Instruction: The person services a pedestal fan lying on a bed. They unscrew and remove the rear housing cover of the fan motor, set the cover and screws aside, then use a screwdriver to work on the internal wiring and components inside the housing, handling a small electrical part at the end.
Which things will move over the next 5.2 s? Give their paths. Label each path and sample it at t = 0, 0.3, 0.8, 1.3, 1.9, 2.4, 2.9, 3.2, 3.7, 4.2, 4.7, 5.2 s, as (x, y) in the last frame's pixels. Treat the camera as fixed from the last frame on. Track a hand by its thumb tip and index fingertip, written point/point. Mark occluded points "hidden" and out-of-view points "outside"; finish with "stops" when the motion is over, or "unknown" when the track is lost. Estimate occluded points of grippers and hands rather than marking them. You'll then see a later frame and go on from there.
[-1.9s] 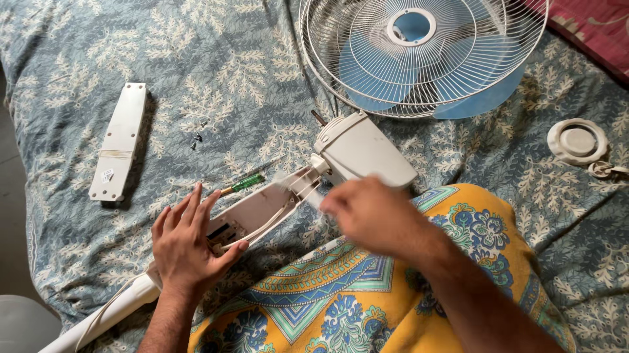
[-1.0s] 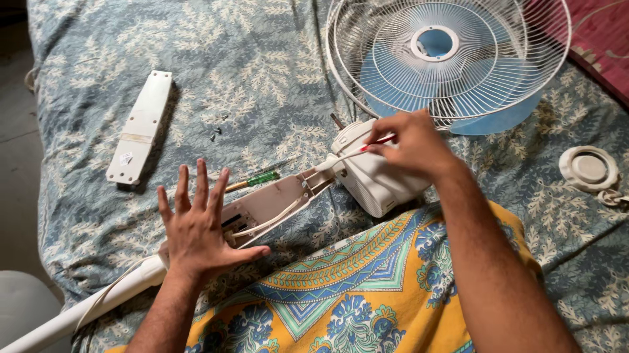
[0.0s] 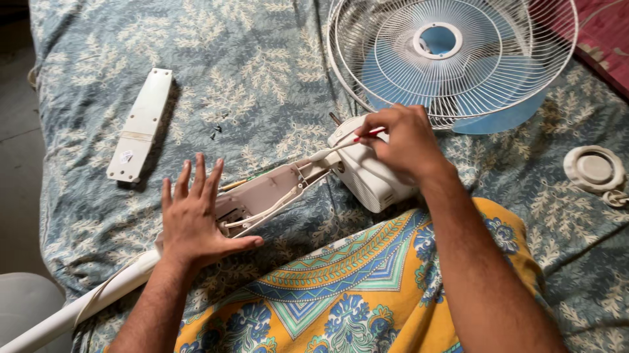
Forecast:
white and red toothbrush: (352, 142) (350, 138) (371, 127) (352, 149) (346, 148) (358, 144) (359, 138) (349, 153) (352, 181) (348, 181) (354, 176) (345, 151)
right hand: (360, 145)/(356, 139) (354, 139)/(354, 135) (369, 132)/(370, 128) (359, 152)/(361, 144) (358, 146)/(357, 140) (361, 145)/(363, 139) (357, 140)/(358, 135) (356, 151)/(361, 148) (358, 185)/(360, 183) (348, 193)/(353, 208) (367, 183)/(367, 180) (362, 150)/(346, 149)

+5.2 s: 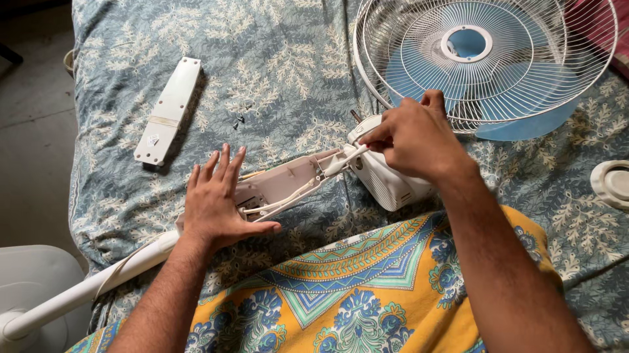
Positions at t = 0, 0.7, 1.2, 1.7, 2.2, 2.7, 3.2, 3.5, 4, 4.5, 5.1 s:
white and red toothbrush: (362, 150) (376, 149) (382, 150) (401, 116) (354, 137) (348, 139) (343, 148) (341, 154) (341, 142) (333, 106) (342, 148)
white pedestal fan body: (269, 193) (270, 190) (272, 189) (276, 186) (286, 188) (293, 184) (291, 185) (291, 186) (290, 184) (292, 183) (295, 183)
left hand: (279, 231)/(240, 148) (278, 225)/(240, 145) (280, 224)/(242, 145) (287, 222)/(247, 142) (302, 224)/(258, 141) (314, 220)/(270, 137) stops
right hand: (379, 150)/(364, 148) (387, 150)/(386, 144) (393, 156)/(395, 148) (406, 122)/(420, 106) (377, 128)/(370, 137) (370, 120)/(375, 126) (350, 106)/(357, 107) (349, 131)/(357, 135) (361, 115)/(366, 117) (354, 85)/(348, 94) (355, 136)/(352, 146)

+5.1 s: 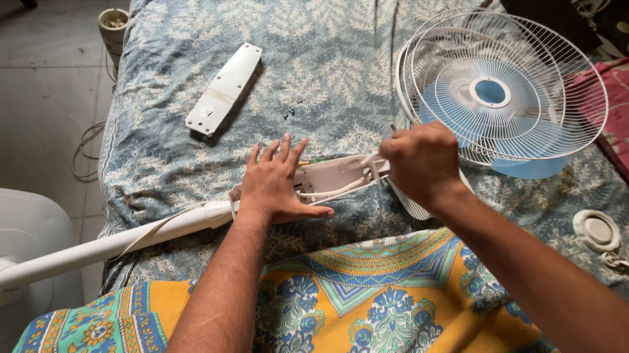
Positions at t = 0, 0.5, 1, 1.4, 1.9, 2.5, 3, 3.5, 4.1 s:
white and red toothbrush: (376, 157) (372, 156) (376, 178) (379, 172) (386, 168) (391, 196) (414, 184) (410, 178) (400, 170)
left hand: (331, 222)/(302, 137) (329, 222)/(300, 137) (330, 224)/(301, 139) (332, 225)/(303, 141) (336, 224)/(307, 140) (337, 223)/(309, 143) (320, 206)/(311, 202) (319, 181)/(308, 185) (318, 178)/(312, 182)
right hand: (390, 148)/(386, 157) (383, 150)/(383, 156) (388, 189)/(378, 181) (396, 172)/(388, 172) (404, 162)/(404, 168) (406, 203)/(404, 204) (425, 187)/(418, 185) (426, 177)/(418, 174) (414, 158)/(405, 164)

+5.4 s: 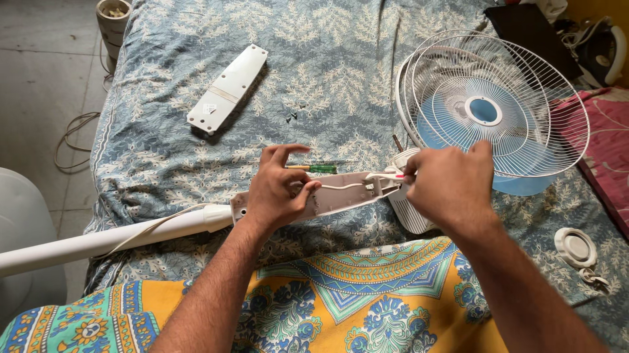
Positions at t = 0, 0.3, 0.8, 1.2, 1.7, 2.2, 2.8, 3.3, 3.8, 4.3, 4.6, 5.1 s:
white and red toothbrush: (401, 177) (390, 204) (380, 200) (367, 177) (378, 180) (343, 161) (328, 149) (330, 147) (324, 145) (308, 143) (283, 163) (282, 167)
white pedestal fan body: (319, 196) (320, 196) (322, 195) (309, 200) (309, 200) (309, 191) (305, 178) (307, 179) (308, 178) (305, 180) (304, 185) (306, 189)
left hand: (318, 185)/(308, 188) (318, 200)/(311, 193) (317, 220)/(312, 211) (252, 139)/(251, 139) (231, 154)/(219, 151) (265, 151)/(262, 151) (252, 141)/(239, 143) (251, 138)/(242, 143) (234, 134)/(233, 143) (210, 128)/(216, 124) (203, 131)/(212, 123) (190, 140)/(207, 125)
right hand: (413, 182)/(407, 184) (391, 211)/(391, 212) (389, 201)/(386, 199) (373, 179)/(368, 181) (384, 183)/(379, 180) (347, 152)/(348, 161) (337, 139)/(335, 145) (335, 136)/(334, 139) (326, 127)/(330, 129) (311, 140)/(312, 145) (291, 154)/(289, 162) (287, 145)/(291, 165)

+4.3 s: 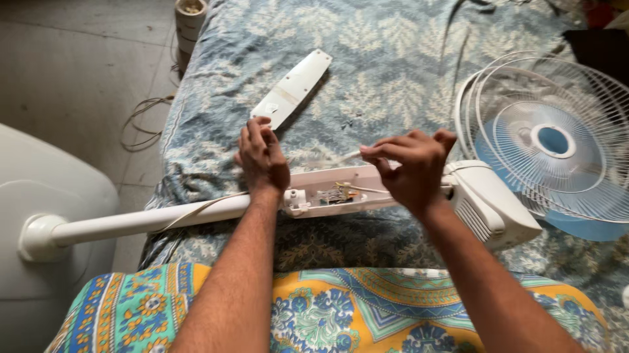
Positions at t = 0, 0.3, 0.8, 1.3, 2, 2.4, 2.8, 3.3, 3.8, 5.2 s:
white and red toothbrush: (358, 153) (328, 170) (329, 174) (307, 183) (335, 176) (319, 185) (314, 190) (316, 188) (299, 166) (345, 211)
white pedestal fan body: (351, 190) (349, 196) (350, 201) (352, 204) (352, 204) (353, 205) (357, 206) (359, 200) (356, 189) (356, 197)
left hand: (264, 126)/(268, 123) (259, 129)/(265, 122) (245, 137)/(259, 123) (249, 139)/(262, 125) (245, 138)/(258, 124) (238, 136)/(250, 123) (264, 165)/(251, 160) (263, 162)/(256, 160) (266, 152)/(233, 121) (268, 159)/(241, 131)
right hand: (361, 150)/(362, 156) (337, 162)/(335, 169) (338, 153)/(339, 174) (317, 177)/(318, 181) (350, 168)/(343, 177) (335, 177)/(327, 187) (329, 189)/(329, 201) (326, 180)/(322, 193) (304, 142)/(312, 152) (355, 214)/(367, 213)

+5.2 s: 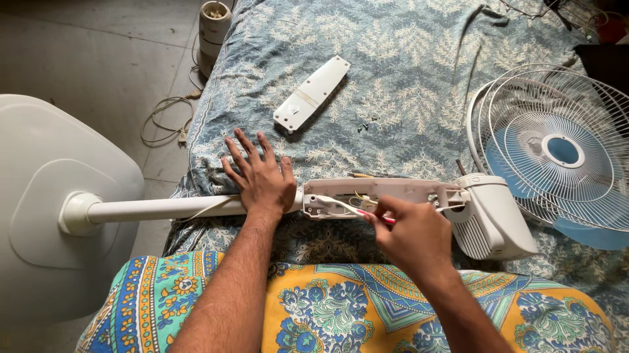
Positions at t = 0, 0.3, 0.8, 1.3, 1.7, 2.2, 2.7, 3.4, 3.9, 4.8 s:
white and red toothbrush: (358, 211) (355, 215) (351, 226) (328, 236) (343, 227) (320, 243) (371, 236) (368, 239) (370, 238) (371, 224)
white pedestal fan body: (368, 198) (368, 198) (366, 200) (364, 201) (362, 201) (362, 201) (362, 211) stops
left hand: (283, 158)/(259, 131) (286, 158)/(260, 132) (284, 159)/(260, 134) (282, 161)/(258, 137) (280, 161)/(256, 136) (279, 162)/(257, 136) (288, 172)/(264, 145) stops
right hand: (367, 214)/(379, 214) (363, 219)/(372, 219) (353, 229)/(366, 235) (335, 259)/(341, 247) (343, 232)/(348, 241) (318, 249)/(330, 250) (379, 243)/(374, 237) (373, 244)/(377, 245) (386, 250)/(380, 247) (392, 232)/(375, 245)

